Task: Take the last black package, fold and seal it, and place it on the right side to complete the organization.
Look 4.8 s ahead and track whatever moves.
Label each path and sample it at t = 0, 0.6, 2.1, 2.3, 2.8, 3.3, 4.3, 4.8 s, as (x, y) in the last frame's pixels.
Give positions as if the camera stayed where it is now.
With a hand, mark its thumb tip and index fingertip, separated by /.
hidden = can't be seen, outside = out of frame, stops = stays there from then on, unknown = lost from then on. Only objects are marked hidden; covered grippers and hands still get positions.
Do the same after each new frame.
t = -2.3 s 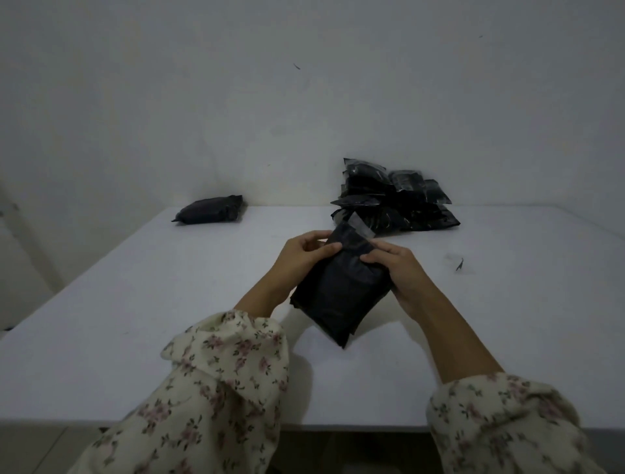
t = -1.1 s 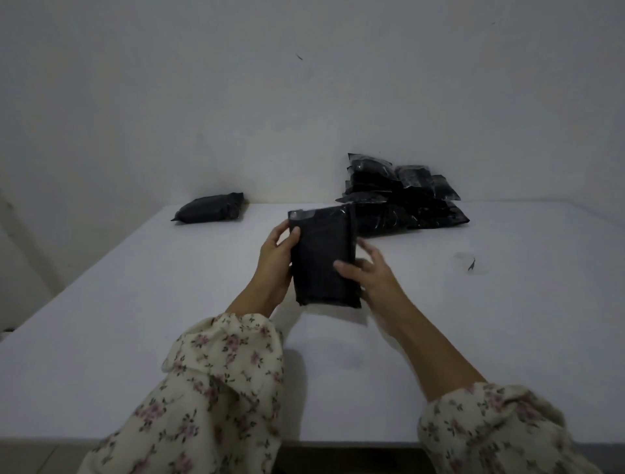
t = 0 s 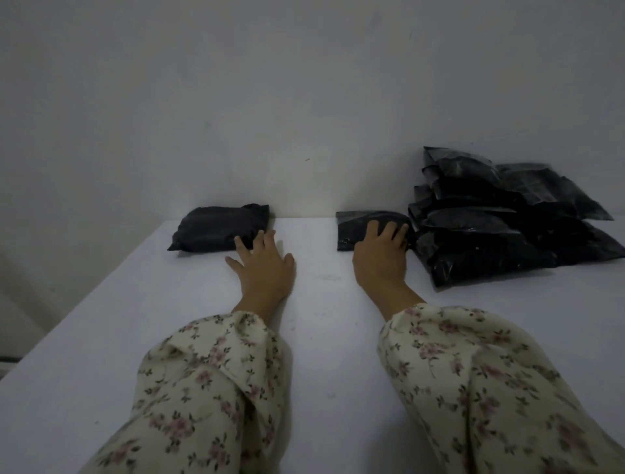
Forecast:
plump black plastic package: (221, 228) (254, 241) (435, 424) (434, 423) (436, 454) outside (440, 436) (443, 435)
left hand: (286, 253)/(267, 228) (291, 269)/(281, 244) (379, 373)/(379, 364) (375, 367)/(374, 354) (376, 380)/(378, 373) (367, 407)/(386, 467) (422, 378)/(419, 341) (484, 434)/(470, 365)
right hand: (364, 244)/(376, 227) (324, 249)/(329, 261) (468, 373)/(451, 354) (465, 376)/(456, 346) (460, 393)/(441, 372) (496, 415)/(506, 446) (468, 365)/(464, 359) (479, 359)/(476, 343)

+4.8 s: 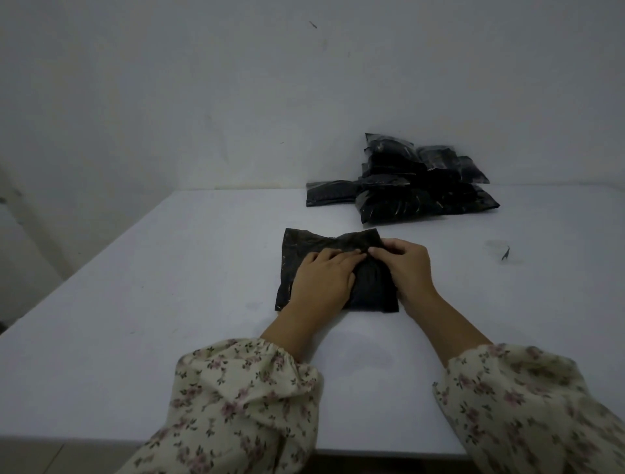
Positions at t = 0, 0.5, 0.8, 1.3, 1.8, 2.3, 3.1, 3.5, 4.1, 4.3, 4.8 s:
plump black plastic package: (337, 275) (335, 276) (338, 277) (341, 276) (342, 276) (339, 276) (341, 284) (345, 281) (341, 286) (340, 290) (347, 294)
left hand: (354, 269)/(364, 252) (347, 267)/(353, 261) (308, 250)/(287, 235) (313, 259)/(304, 243) (308, 257)/(320, 244) (304, 253)/(305, 247) (311, 266)/(314, 251) (311, 256)/(312, 240) (299, 259)/(304, 249) (293, 262)/(299, 260) (308, 254)/(307, 275)
right hand: (369, 248)/(370, 242) (361, 253)/(362, 249) (356, 255)/(358, 262) (358, 255)/(363, 252) (361, 252)/(367, 250) (358, 254)/(362, 251) (367, 261)/(362, 243) (379, 249)/(372, 244) (382, 254)/(369, 256) (380, 268)/(373, 255) (379, 271)/(371, 258)

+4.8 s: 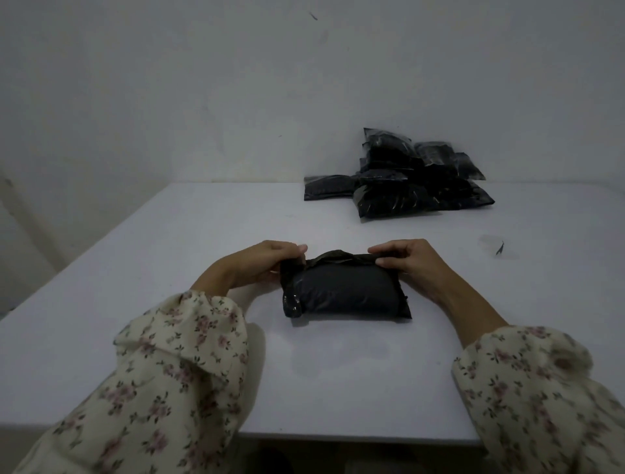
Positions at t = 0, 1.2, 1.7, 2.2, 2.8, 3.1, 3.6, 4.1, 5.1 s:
plump black plastic package: (345, 286) (332, 281) (335, 278) (332, 278) (330, 281) (328, 281) (332, 276) (332, 266) (335, 282)
left hand: (307, 246)/(305, 268) (287, 244)/(289, 235) (309, 258)/(306, 248) (302, 249)/(281, 229) (342, 261)/(342, 258) (322, 245)/(327, 241) (299, 241)/(267, 235) (293, 242)/(294, 238) (293, 261)/(310, 251)
right hand: (376, 264)/(368, 252) (371, 255)/(373, 232) (368, 264)/(367, 245) (363, 258)/(365, 254) (363, 265)/(347, 259) (355, 253)/(349, 272) (341, 263)/(340, 259) (347, 248)/(342, 241) (357, 260)/(343, 250)

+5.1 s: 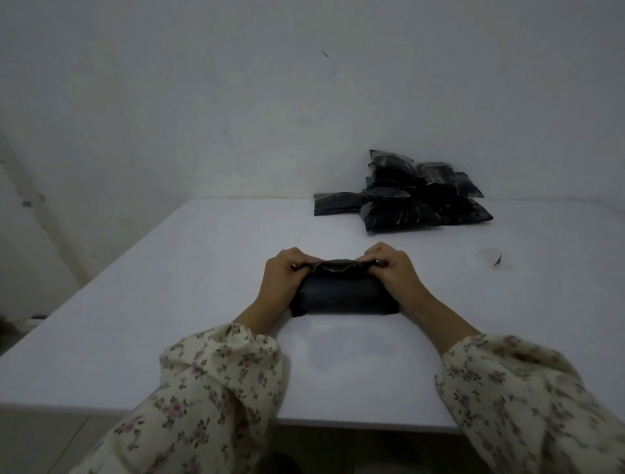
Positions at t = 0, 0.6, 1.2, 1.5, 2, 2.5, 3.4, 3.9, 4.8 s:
plump black plastic package: (345, 289) (344, 293) (343, 295) (343, 297) (378, 286) (465, 279) (470, 277) (468, 278) (446, 280)
strip of clear tape: (495, 259) (495, 259) (495, 259) (495, 259) (495, 259) (495, 259) (494, 257) (495, 248) (438, 242)
left hand: (306, 270)/(323, 260) (307, 271)/(322, 276) (311, 277)/(325, 279) (313, 278)/(325, 281) (385, 293)/(383, 273) (480, 286)/(472, 275) (486, 286)/(479, 279) (483, 286)/(479, 281) (440, 236)/(435, 250)
right hand: (365, 269)/(352, 260) (370, 272)/(357, 274) (365, 276)/(352, 275) (366, 275)/(351, 281) (412, 287)/(399, 275) (522, 268)/(526, 261) (502, 252)/(514, 257) (505, 240)/(507, 243) (452, 238)/(467, 240)

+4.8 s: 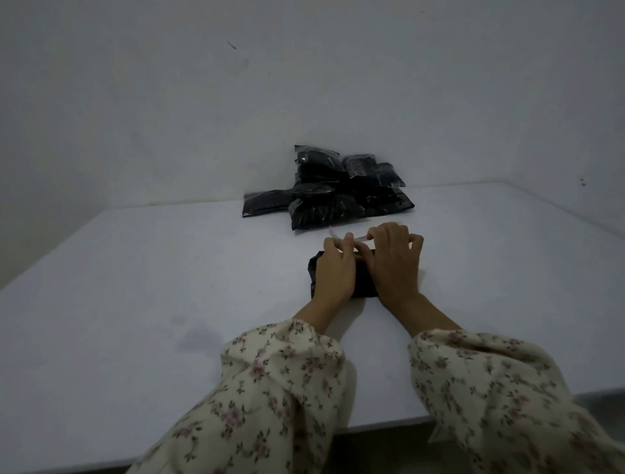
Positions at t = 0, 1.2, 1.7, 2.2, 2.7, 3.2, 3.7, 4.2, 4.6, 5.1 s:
strip of clear tape: (352, 237) (366, 251) (365, 253) (365, 258) (367, 259) (358, 258) (349, 258) stops
left hand: (349, 232)/(349, 246) (344, 246)/(343, 265) (342, 246)/(342, 263) (345, 253)/(342, 269) (343, 256)/(339, 272) (329, 252)/(333, 269) (320, 253)/(327, 267) (323, 251)/(332, 265) (325, 249)/(332, 266) (321, 249)/(328, 269)
right hand: (359, 233)/(375, 233) (388, 244)/(399, 238) (387, 244)/(404, 241) (388, 250)/(405, 245) (407, 253)/(398, 248) (359, 259)/(374, 253) (371, 251)/(372, 247) (358, 267)/(362, 244) (366, 272)/(378, 261) (378, 263)/(376, 257)

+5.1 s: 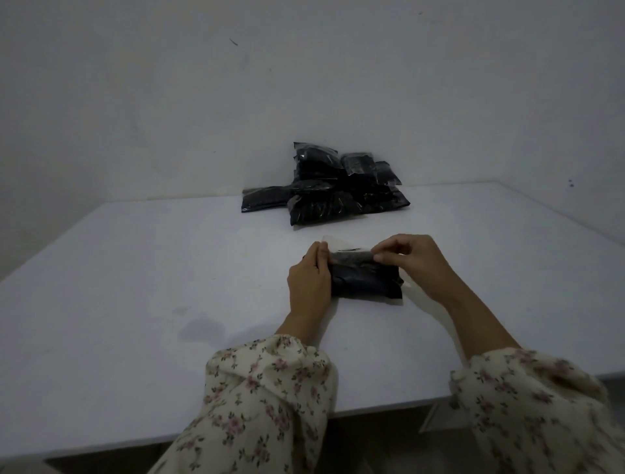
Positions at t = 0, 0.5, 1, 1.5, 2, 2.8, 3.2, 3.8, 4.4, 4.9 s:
plump black plastic package: (352, 275) (351, 278) (351, 280) (352, 282) stops
strip of clear tape: (349, 252) (352, 252) (357, 253) (357, 252) (356, 265) (358, 266) (358, 268) (359, 273) stops
left hand: (321, 243)/(326, 263) (317, 243)/(327, 262) (320, 243)/(329, 266) (322, 243)/(330, 260) (325, 248)/(330, 268) (323, 247)/(322, 274) stops
right hand: (375, 257)/(373, 251) (379, 261)/(377, 252) (386, 250)/(383, 251) (386, 234)/(382, 243) (388, 267)/(388, 276) (387, 264)/(390, 267) (387, 272)/(384, 272) (392, 278)/(408, 271) (405, 291)/(415, 283) (403, 278)/(407, 267)

